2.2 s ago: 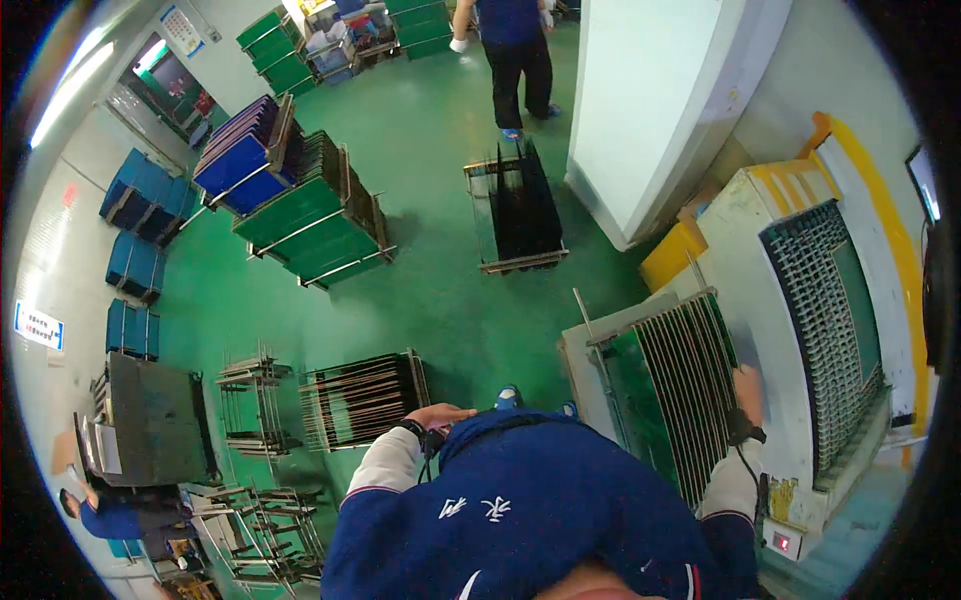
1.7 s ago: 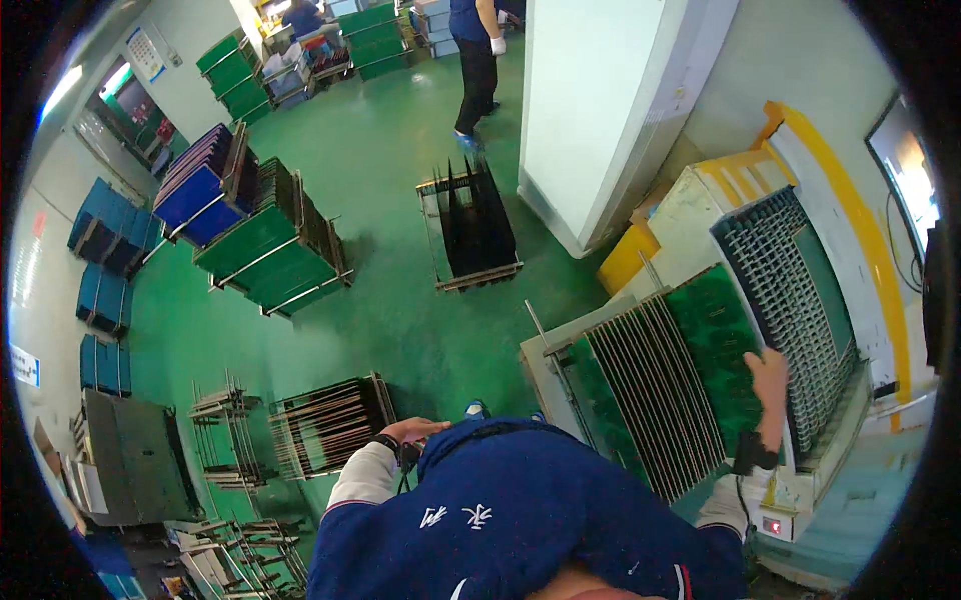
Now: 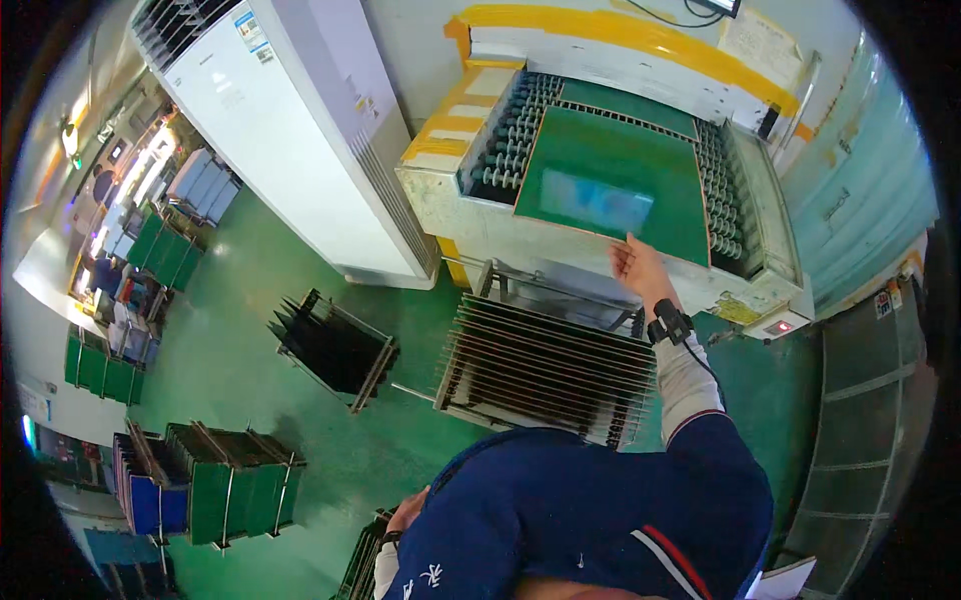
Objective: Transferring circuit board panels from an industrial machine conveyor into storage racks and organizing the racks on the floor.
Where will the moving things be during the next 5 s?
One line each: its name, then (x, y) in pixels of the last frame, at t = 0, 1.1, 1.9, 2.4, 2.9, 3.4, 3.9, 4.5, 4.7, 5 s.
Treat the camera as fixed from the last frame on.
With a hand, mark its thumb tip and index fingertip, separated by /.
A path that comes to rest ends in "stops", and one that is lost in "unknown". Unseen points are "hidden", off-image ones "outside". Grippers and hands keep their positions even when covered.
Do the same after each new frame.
green circuit board panel: (616, 183) (585, 183) stops
left hand: (429, 490)/(433, 495) (427, 501)/(436, 506) (428, 526)/(442, 529) (417, 540)/(433, 541) (430, 553)/(439, 552) outside/(405, 565) (388, 593)/(381, 562) (320, 554)/(329, 534) (294, 545)/(304, 526) (262, 519)/(269, 497)
right hand: (630, 234)/(618, 245) (554, 314)/(569, 314) (557, 303)/(578, 306) (559, 298)/(586, 303) (568, 298)/(586, 296) (573, 292)/(584, 291) unknown

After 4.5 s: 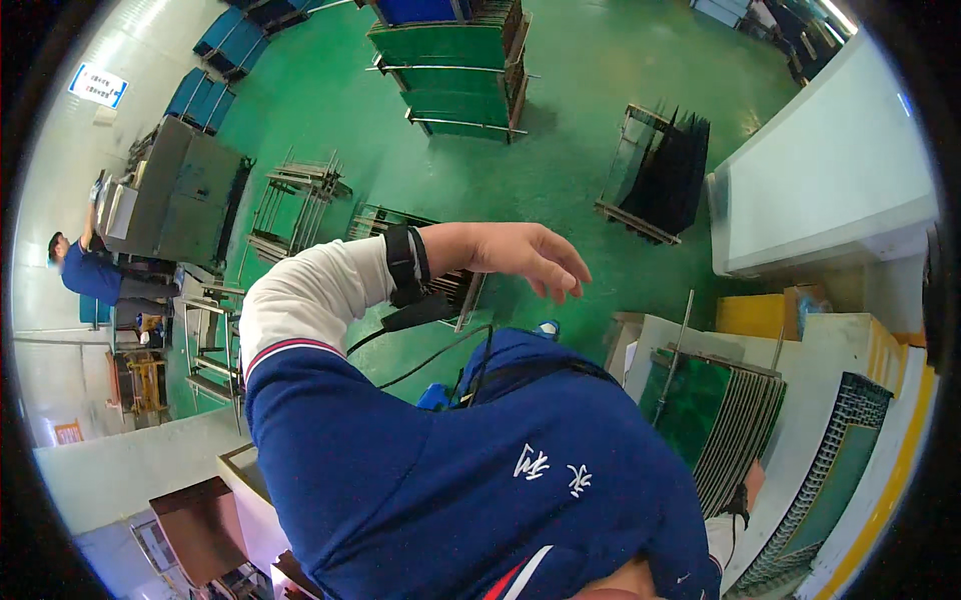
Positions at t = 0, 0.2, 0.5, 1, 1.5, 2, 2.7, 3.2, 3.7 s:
left hand: (572, 284)/(585, 280) (585, 250)/(601, 252) (617, 201)/(641, 207) (631, 264)/(640, 275) (622, 288)/(624, 300) (616, 292)/(619, 303) (506, 409)/(563, 375) (492, 429)/(584, 386) (501, 420)/(590, 394)

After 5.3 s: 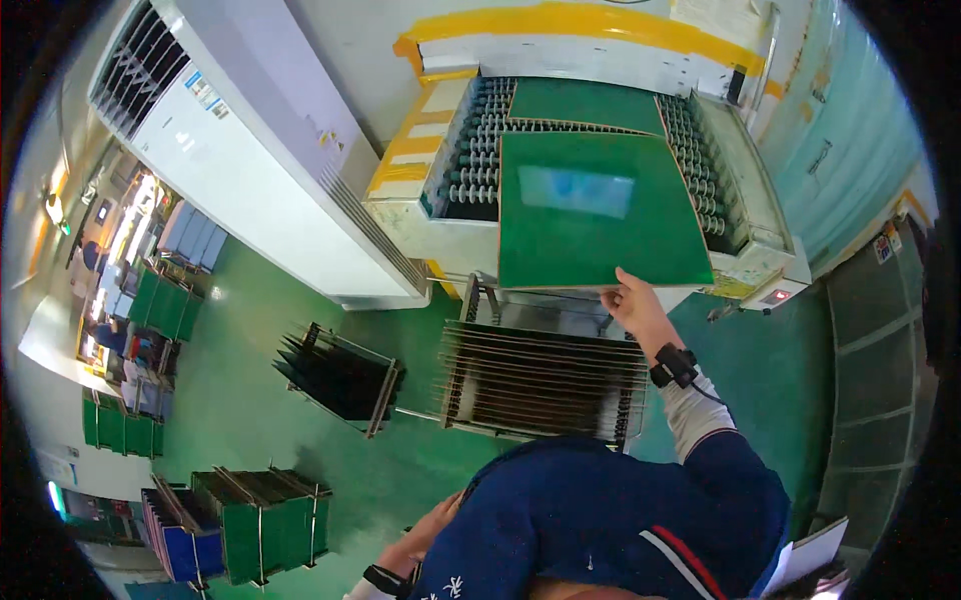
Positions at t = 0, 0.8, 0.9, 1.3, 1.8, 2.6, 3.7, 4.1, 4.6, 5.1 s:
green circuit board panel: (598, 207) (621, 178) (622, 178) (619, 175) (607, 170) (512, 164) stops
right hand: (620, 270)/(616, 276) (607, 251)/(600, 260) (606, 250)/(598, 258) (605, 246)/(596, 254) (602, 241)/(594, 250) (576, 265)/(571, 276) (547, 331)/(565, 333) (550, 332)/(572, 328) stops

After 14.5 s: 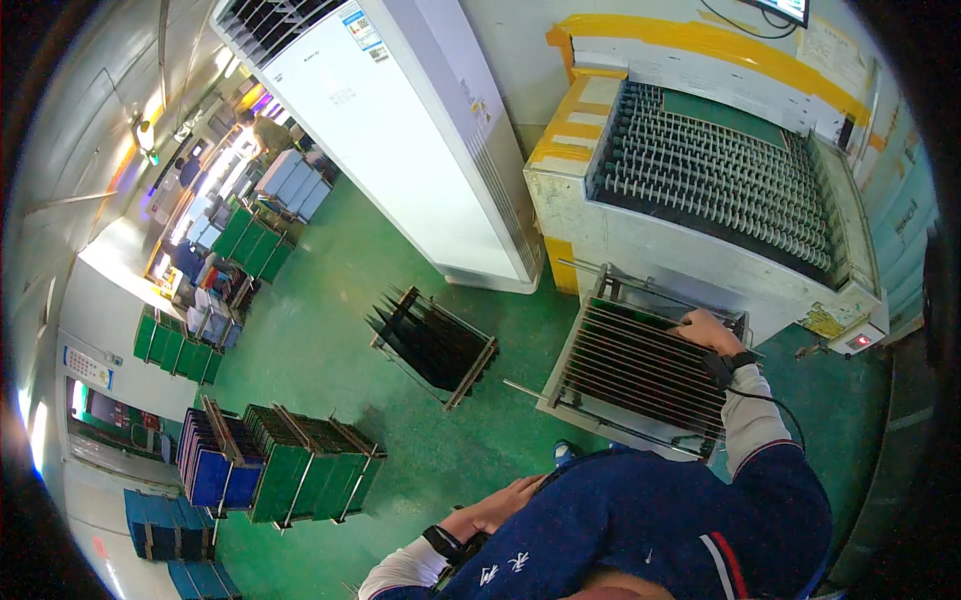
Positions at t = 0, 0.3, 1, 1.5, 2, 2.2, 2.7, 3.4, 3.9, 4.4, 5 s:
green circuit board panel: (655, 318) (655, 318) (655, 318) (655, 318) (655, 318) (655, 318) (655, 318) (655, 318) (655, 318) (655, 320) (674, 308)
right hand: (673, 333)/(686, 329) (673, 333)/(685, 329) (672, 333)/(686, 331) (672, 332)/(687, 330) (673, 332)/(688, 329) (673, 332)/(688, 329) (673, 333)/(686, 329) (672, 333)/(686, 330) (672, 333)/(686, 329) (671, 331)/(685, 329) (701, 306)/(713, 301)

